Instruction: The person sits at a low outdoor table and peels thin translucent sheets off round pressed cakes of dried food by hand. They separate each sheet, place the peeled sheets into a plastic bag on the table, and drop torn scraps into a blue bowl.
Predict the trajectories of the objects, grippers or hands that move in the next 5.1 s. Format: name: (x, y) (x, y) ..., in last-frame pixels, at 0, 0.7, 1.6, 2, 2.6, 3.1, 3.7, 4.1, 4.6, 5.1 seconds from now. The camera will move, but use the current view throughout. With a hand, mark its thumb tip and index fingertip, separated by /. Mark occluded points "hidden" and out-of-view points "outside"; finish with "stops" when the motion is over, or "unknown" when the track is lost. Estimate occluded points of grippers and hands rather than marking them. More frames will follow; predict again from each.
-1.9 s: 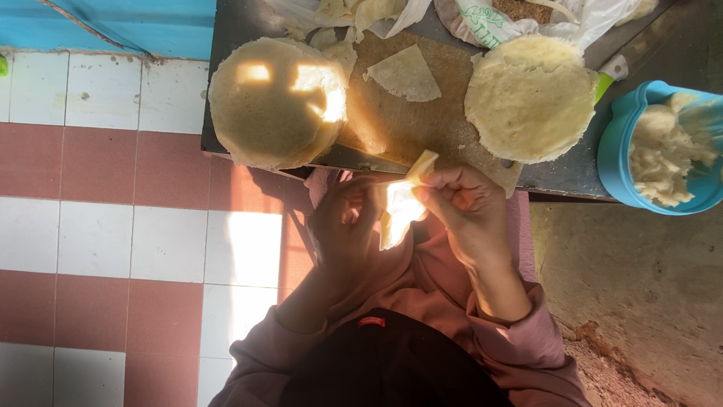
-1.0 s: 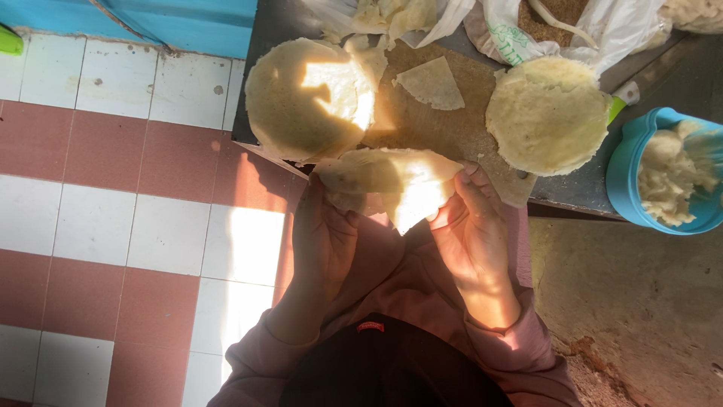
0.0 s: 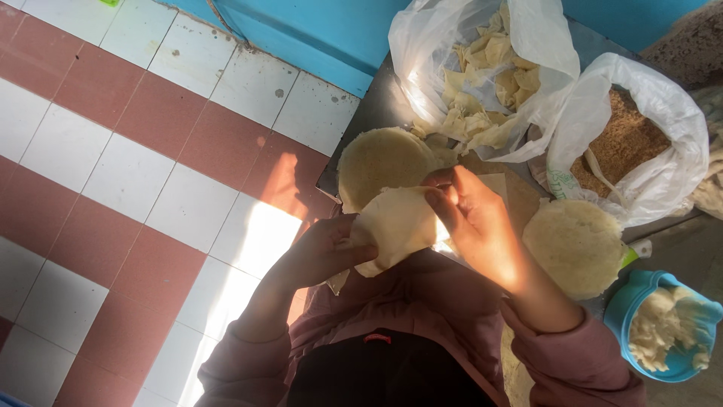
thin round translucent sheet: (395, 226) (379, 176) (400, 179) (387, 165) (380, 173) (388, 189) stops
thin round pale sheet: (573, 246) (573, 246) (573, 246) (573, 246) (573, 246) (573, 246) (528, 239) (504, 238) (510, 239) (510, 243)
left hand: (371, 252)/(380, 231) (348, 169)/(342, 165) (370, 167)/(381, 149) (366, 178)/(371, 173) (371, 204)/(378, 200) (354, 217)/(365, 208) (488, 253)/(496, 233) (473, 244)/(474, 231) (484, 248)/(487, 235) (483, 253)/(486, 245)
right hand: (434, 202)/(429, 193) (409, 153)/(407, 142) (447, 171)/(446, 170) (406, 187)/(403, 185) (422, 204)/(418, 196) (430, 221)/(427, 211) (525, 264)/(525, 259) (481, 264)/(490, 250) (477, 261)/(478, 254) (496, 258)/(505, 247)

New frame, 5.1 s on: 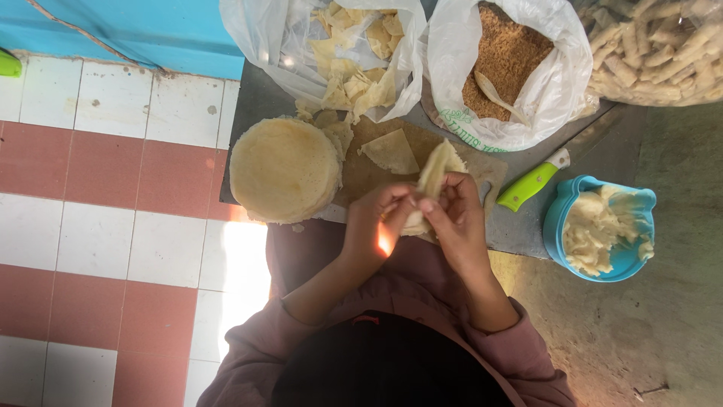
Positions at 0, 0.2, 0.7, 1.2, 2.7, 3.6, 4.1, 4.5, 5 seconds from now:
thin round pale sheet: (437, 181) (429, 182) (419, 183) (428, 222) (291, 162) (285, 164) stops
thin creased pale sheet: hidden hidden hidden hidden (478, 164) (435, 180) (402, 168) (426, 179) (419, 181)
left hand: (410, 199)/(414, 191) (384, 180)/(390, 178) (321, 165)/(333, 161) (392, 211)/(407, 204) (261, 143)/(260, 138) (410, 183)/(413, 160) (398, 173)/(405, 168) (423, 224)/(412, 161) (405, 222)/(425, 196)
right hand: (426, 200)/(434, 187) (452, 188)/(450, 184) (492, 191)/(477, 163) (483, 191)/(479, 178) (326, 143)/(332, 144) (457, 172)/(457, 169) (418, 190)/(422, 182) (453, 173)/(446, 170) (448, 172)/(443, 151)

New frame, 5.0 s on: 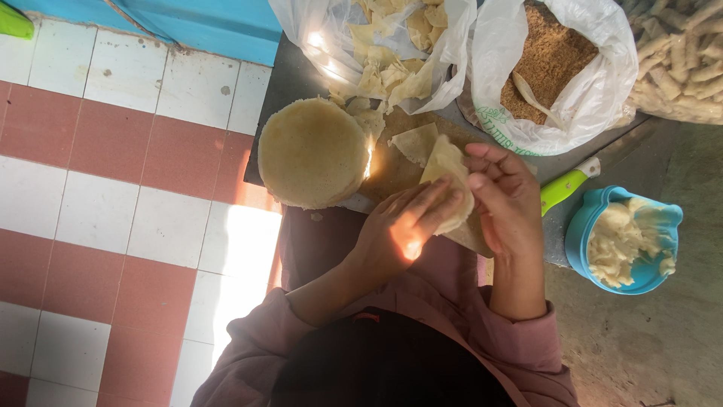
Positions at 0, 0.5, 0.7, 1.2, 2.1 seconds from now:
thin creased pale sheet: (447, 181) (455, 192) (455, 191) (444, 197) (450, 207)
left hand: (427, 221)/(451, 197) (446, 227)/(450, 203) (448, 205)/(443, 189) (446, 223)/(440, 207) (418, 204)/(429, 181)
right hand: (476, 175)/(472, 153) (494, 186)/(490, 176) (467, 204)/(473, 189) (459, 208)/(457, 197) (469, 193)/(469, 185)

